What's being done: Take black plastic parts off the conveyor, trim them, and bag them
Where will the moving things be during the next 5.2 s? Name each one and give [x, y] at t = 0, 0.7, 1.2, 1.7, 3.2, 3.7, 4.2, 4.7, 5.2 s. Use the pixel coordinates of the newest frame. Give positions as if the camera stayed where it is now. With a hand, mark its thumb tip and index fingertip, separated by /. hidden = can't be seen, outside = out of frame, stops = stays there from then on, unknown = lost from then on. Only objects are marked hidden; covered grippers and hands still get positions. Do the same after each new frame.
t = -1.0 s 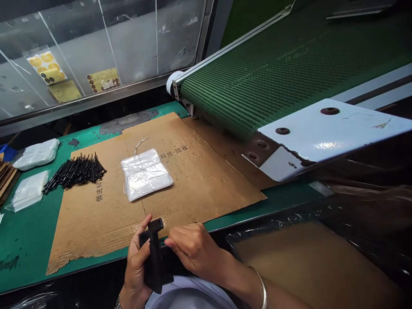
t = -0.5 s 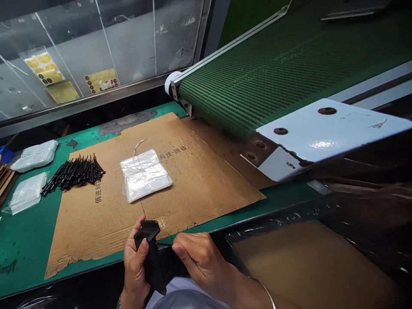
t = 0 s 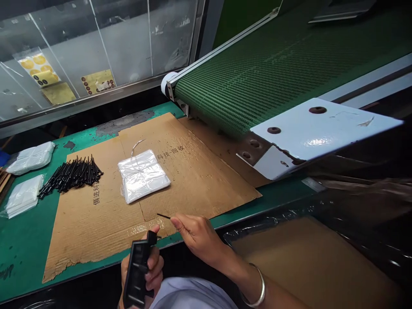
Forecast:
black plastic part: [138, 271] [129, 252] [146, 237] [155, 210] stops
thin black trimming stick: [165, 217] [213, 192] stops
left hand: [143, 250]/[152, 228] [135, 242]/[145, 229] [143, 245]/[144, 230] [147, 249]/[150, 238] unknown
right hand: [173, 215]/[178, 229] [187, 219]/[180, 210] [153, 245]/[145, 235] [143, 189]/[144, 189] unknown

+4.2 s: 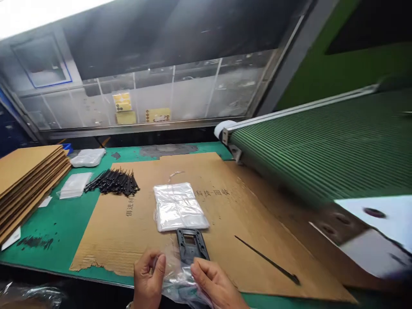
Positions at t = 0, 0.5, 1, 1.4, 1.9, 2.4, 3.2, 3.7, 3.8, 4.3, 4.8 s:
black plastic part: [192, 247] [192, 247] [192, 247] [192, 247] [192, 247] [192, 247] [192, 247] [199, 257] [213, 249] [232, 261] [182, 299]
clear plastic bag: [180, 283] [184, 286] [184, 278] [187, 284] [188, 280] [197, 267] [177, 261] [162, 254] [164, 253] [162, 255] [178, 249]
left hand: [162, 255]/[164, 263] [168, 266]/[170, 268] [172, 260]/[173, 266] [171, 261]/[174, 261] [173, 259]/[174, 254] [199, 286]/[197, 298] [165, 261]/[167, 249] [146, 247]/[149, 243] [145, 249]/[147, 244] [144, 251]/[145, 246] [161, 253]/[160, 247]

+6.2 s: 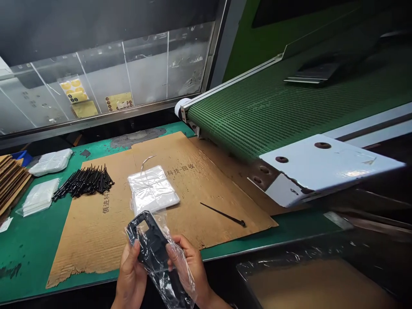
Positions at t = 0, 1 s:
black plastic part: [153, 253] [131, 248]
clear plastic bag: [164, 262] [148, 251]
left hand: [135, 237]/[137, 227] [125, 237]/[125, 233]
right hand: [168, 240]/[166, 245] [161, 249]/[163, 258]

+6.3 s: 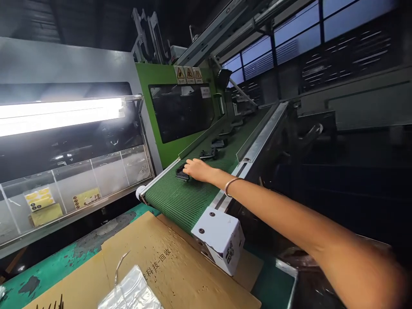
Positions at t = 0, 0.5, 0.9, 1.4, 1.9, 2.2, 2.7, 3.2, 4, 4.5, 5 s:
black plastic part: [184, 173] outside outside outside outside outside outside outside outside outside outside
right hand: [183, 169]/[186, 174] outside outside outside outside outside outside outside outside outside outside

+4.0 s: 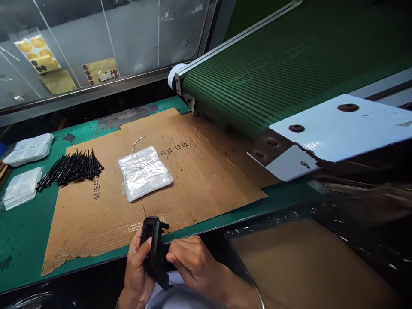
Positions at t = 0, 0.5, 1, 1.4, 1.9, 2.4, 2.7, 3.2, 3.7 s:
black plastic part: [155, 251] [155, 279] [155, 282] [155, 274] [153, 244] [156, 266] [149, 259] [153, 263] [138, 271]
thin black trimming stick: [165, 248] [164, 245] [166, 268] [177, 260] [153, 275] [160, 248] [160, 248] [161, 249] [172, 199]
left hand: [154, 237]/[151, 221] [147, 261]/[147, 245] [148, 262]/[146, 247] [150, 256]/[151, 241] [145, 224]/[150, 221] [154, 239]/[150, 221] [145, 232]/[147, 219] [145, 237]/[142, 218] [144, 239]/[160, 232]
right hand: [170, 255]/[175, 267] [172, 243]/[180, 258] [174, 271]/[185, 281] [184, 280]/[174, 271] [160, 281]/[167, 266] [165, 249]/[172, 256] [167, 293]/[185, 294] [167, 248]/[173, 265] [179, 202]/[181, 211]

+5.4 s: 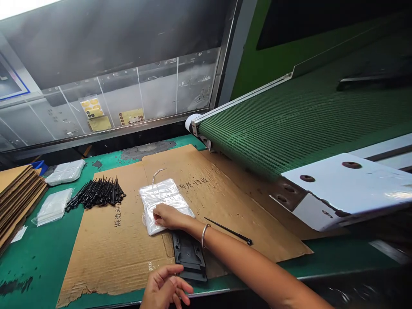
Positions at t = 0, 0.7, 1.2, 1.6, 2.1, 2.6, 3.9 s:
clear plastic bag: hidden hidden [163, 204] [167, 215] [182, 254] [179, 256] [219, 258]
left hand: [171, 270]/[177, 262] [152, 230]/[152, 216] [159, 223]/[157, 208] [158, 221]/[160, 217] [161, 233]/[161, 243] [165, 242]/[164, 251] [196, 277]/[194, 286]
right hand: [157, 225]/[155, 221] [152, 211]/[156, 214] [158, 215]/[164, 216] [154, 203]/[159, 209] [170, 248]/[181, 249] [191, 264]/[199, 271] [181, 293]/[205, 298]

